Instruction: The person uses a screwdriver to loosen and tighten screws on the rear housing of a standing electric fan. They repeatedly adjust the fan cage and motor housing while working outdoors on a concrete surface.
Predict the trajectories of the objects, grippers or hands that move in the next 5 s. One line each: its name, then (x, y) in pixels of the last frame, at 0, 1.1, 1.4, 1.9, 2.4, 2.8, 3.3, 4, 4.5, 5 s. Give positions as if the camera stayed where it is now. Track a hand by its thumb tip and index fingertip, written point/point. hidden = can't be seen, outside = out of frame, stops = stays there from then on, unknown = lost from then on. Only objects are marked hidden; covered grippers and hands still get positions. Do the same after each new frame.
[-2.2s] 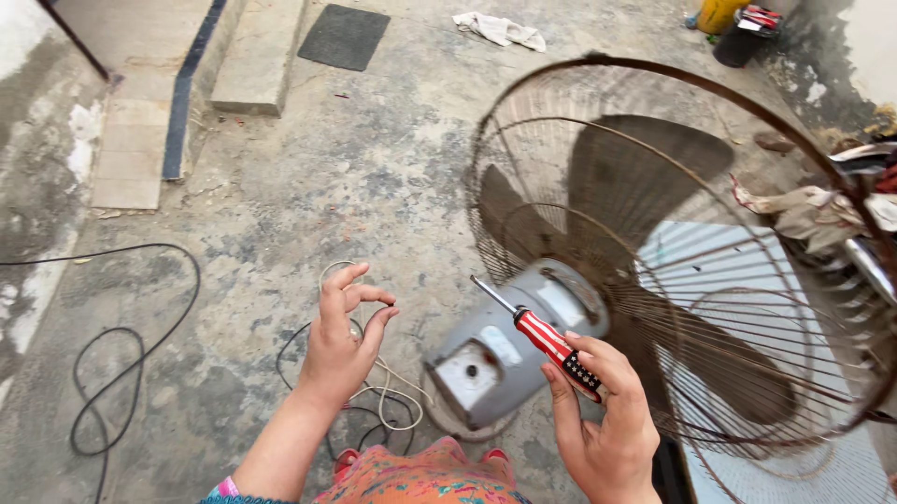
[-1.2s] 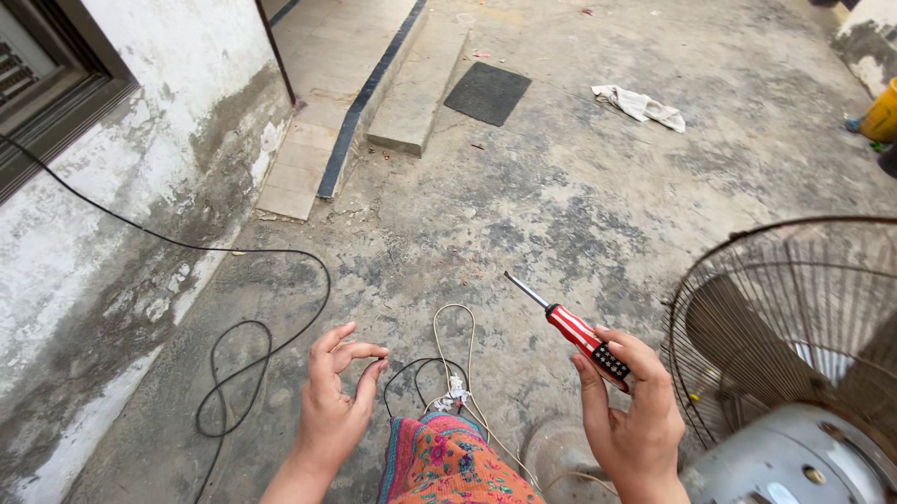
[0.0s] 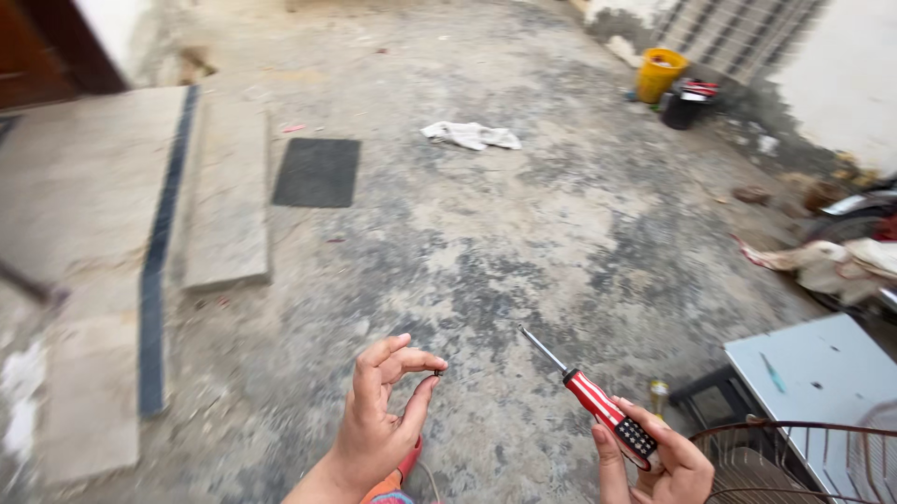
red, white and black flag-pattern screwdriver: (593, 398) (750, 193) (861, 165) outside outside outside outside outside outside outside
small dark screw: (437, 372) (656, 193) (728, 158) (856, 117) outside outside (823, 340) (813, 359) (877, 339) (877, 339)
left hand: (431, 385)/(405, 340) (640, 201)/(647, 160) (711, 168)/(716, 130) (837, 125)/(855, 88) outside outside (826, 336)/(833, 327) (811, 351)/(821, 345) (871, 321)/(880, 310) outside
right hand: (605, 427)/(643, 419) (727, 218)/(775, 229) (835, 186)/(888, 196) outside outside outside outside outside outside outside

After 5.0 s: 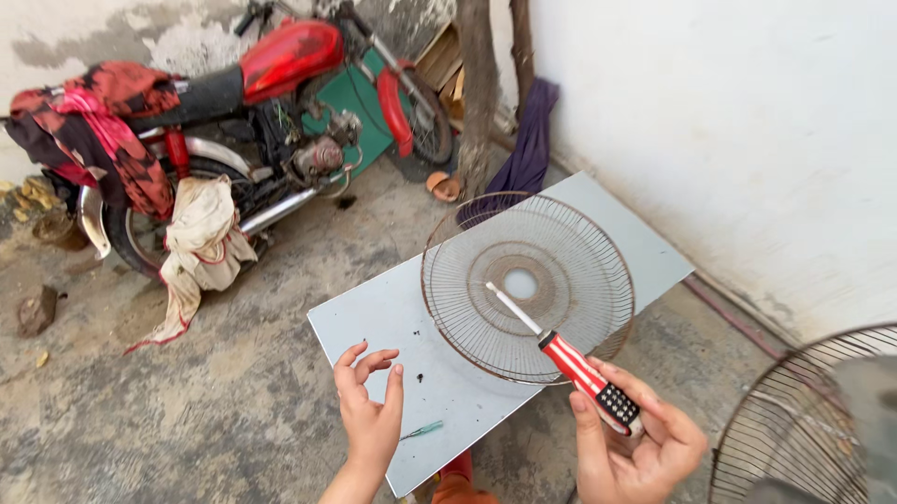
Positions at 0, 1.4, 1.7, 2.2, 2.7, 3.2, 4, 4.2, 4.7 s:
red, white and black flag-pattern screwdriver: (566, 358) outside outside hidden outside outside outside outside outside
left hand: (397, 370)/(366, 345) outside unknown
right hand: (579, 396)/(648, 401) outside unknown

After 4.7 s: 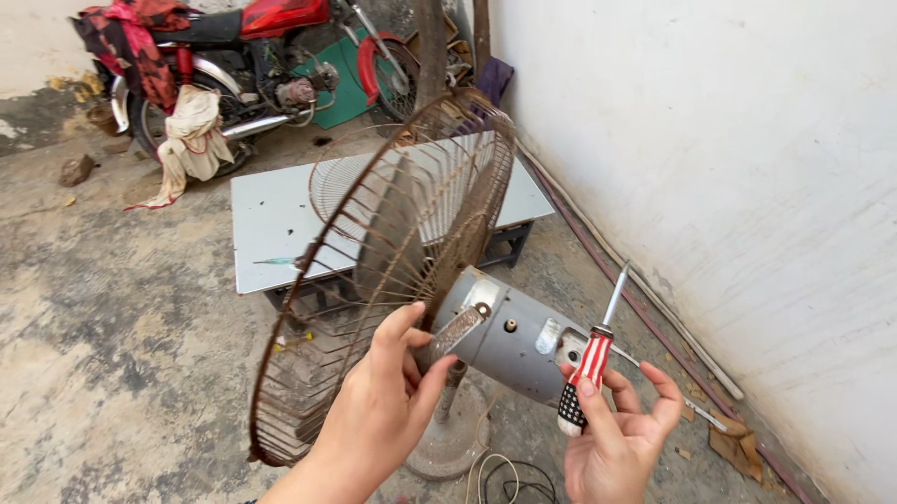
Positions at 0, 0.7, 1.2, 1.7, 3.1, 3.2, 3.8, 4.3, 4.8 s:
red, white and black flag-pattern screwdriver: (596, 353) (285, 381) (156, 277) (213, 193) (308, 155) (312, 160) (313, 178) (305, 165) (286, 122)
curved metal bracket: (458, 329) (37, 362) outside (88, 218) (269, 182) (277, 189) (294, 206) (277, 194) (277, 194)
left hand: (445, 371)/(409, 303) (39, 401)/outside outside (86, 235)/(51, 202) (262, 182)/(256, 171) (268, 188)/(261, 179) (279, 203)/(274, 196) (272, 181)/(269, 171) (244, 159)/(235, 137)
right hand: (589, 386)/(644, 367) (271, 432)/(331, 387) (140, 306)/(183, 289) (202, 210)/(231, 201) (298, 162)/(314, 157) (302, 166)/(318, 162) (306, 180)/(322, 180) (297, 168)/(315, 166) (283, 129)/(312, 130)

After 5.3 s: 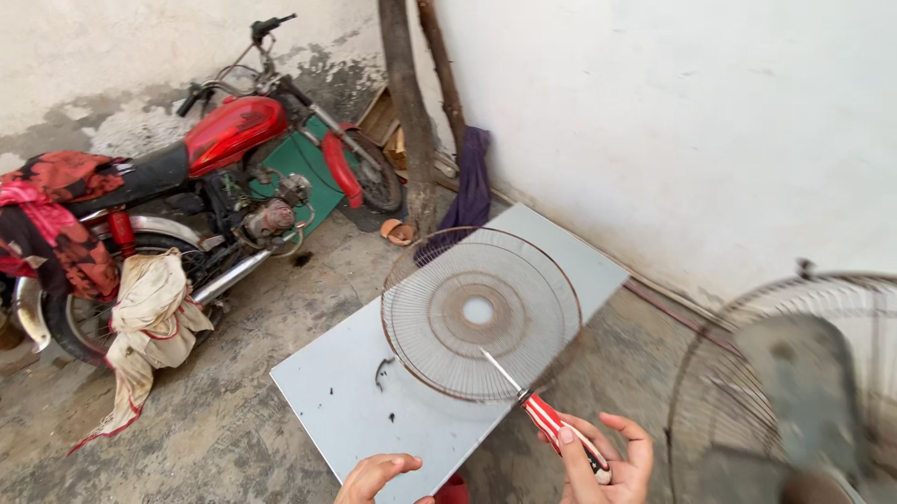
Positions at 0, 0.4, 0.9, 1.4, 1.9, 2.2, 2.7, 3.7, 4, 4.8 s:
red, white and black flag-pattern screwdriver: (544, 414) outside outside outside outside outside outside outside outside outside
standing fan with rusty cage and grey motor: (799, 406) (799, 406) (799, 406) (799, 406) (799, 406) (799, 406) (799, 406) (659, 466) (651, 470) (623, 475)
left hand: (427, 492)/(395, 456) outside outside outside outside outside outside outside outside outside
right hand: (567, 434)/(604, 422) outside outside outside outside outside outside outside outside outside

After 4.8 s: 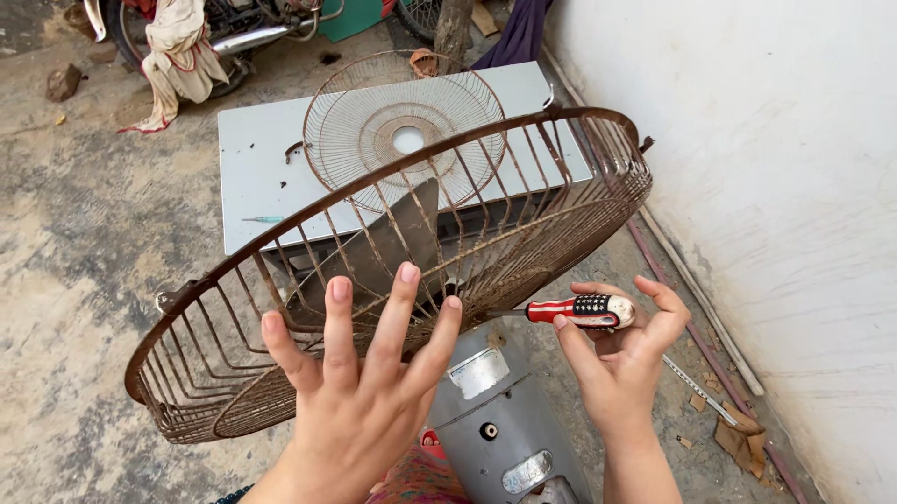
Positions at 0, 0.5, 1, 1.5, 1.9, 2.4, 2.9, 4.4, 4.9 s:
red, white and black flag-pattern screwdriver: (559, 311) (561, 302) (555, 293) (547, 288) (550, 293) (538, 292) (538, 292) (544, 288) (542, 284)
left hand: (421, 346)/(449, 298) (404, 333)/(442, 294) (402, 332)/(443, 291) (381, 335)/(443, 292) (377, 337)/(440, 291) (381, 332)/(443, 287) (380, 331)/(440, 288) (379, 330)/(441, 286) (372, 332)/(441, 285)
right hand: (566, 324)/(637, 284) (569, 307)/(629, 266) (560, 297)/(620, 254) (547, 281)/(589, 252) (553, 293)/(608, 247) (541, 300)/(563, 245) (547, 281)/(579, 249) (558, 274)/(589, 249) (562, 281)/(580, 240)

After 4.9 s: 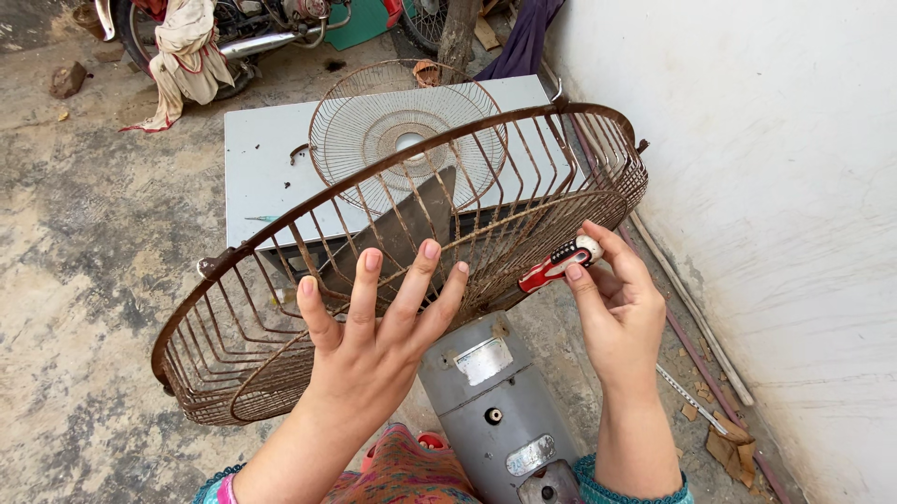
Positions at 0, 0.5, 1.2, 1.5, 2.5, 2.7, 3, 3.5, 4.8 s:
standing fan with rusty cage and grey motor: (428, 274) (429, 275) (440, 276) (446, 280) (443, 282) (442, 282) (432, 284) (419, 285) (419, 281)
left hand: (390, 309)/(457, 263) (397, 308)/(460, 264) (419, 309)/(466, 263) (421, 312)/(472, 266) (424, 314)/(468, 270) (423, 314)/(466, 271) (420, 315)/(459, 269) (395, 322)/(454, 270) (389, 322)/(451, 273)
right hand: (570, 266)/(587, 228) (568, 262)/(607, 237) (555, 258)/(591, 231) (566, 258)/(599, 228) (577, 258)/(607, 227) (560, 257)/(603, 233) (559, 254)/(600, 238) (566, 258)/(592, 234) (550, 259)/(590, 237)

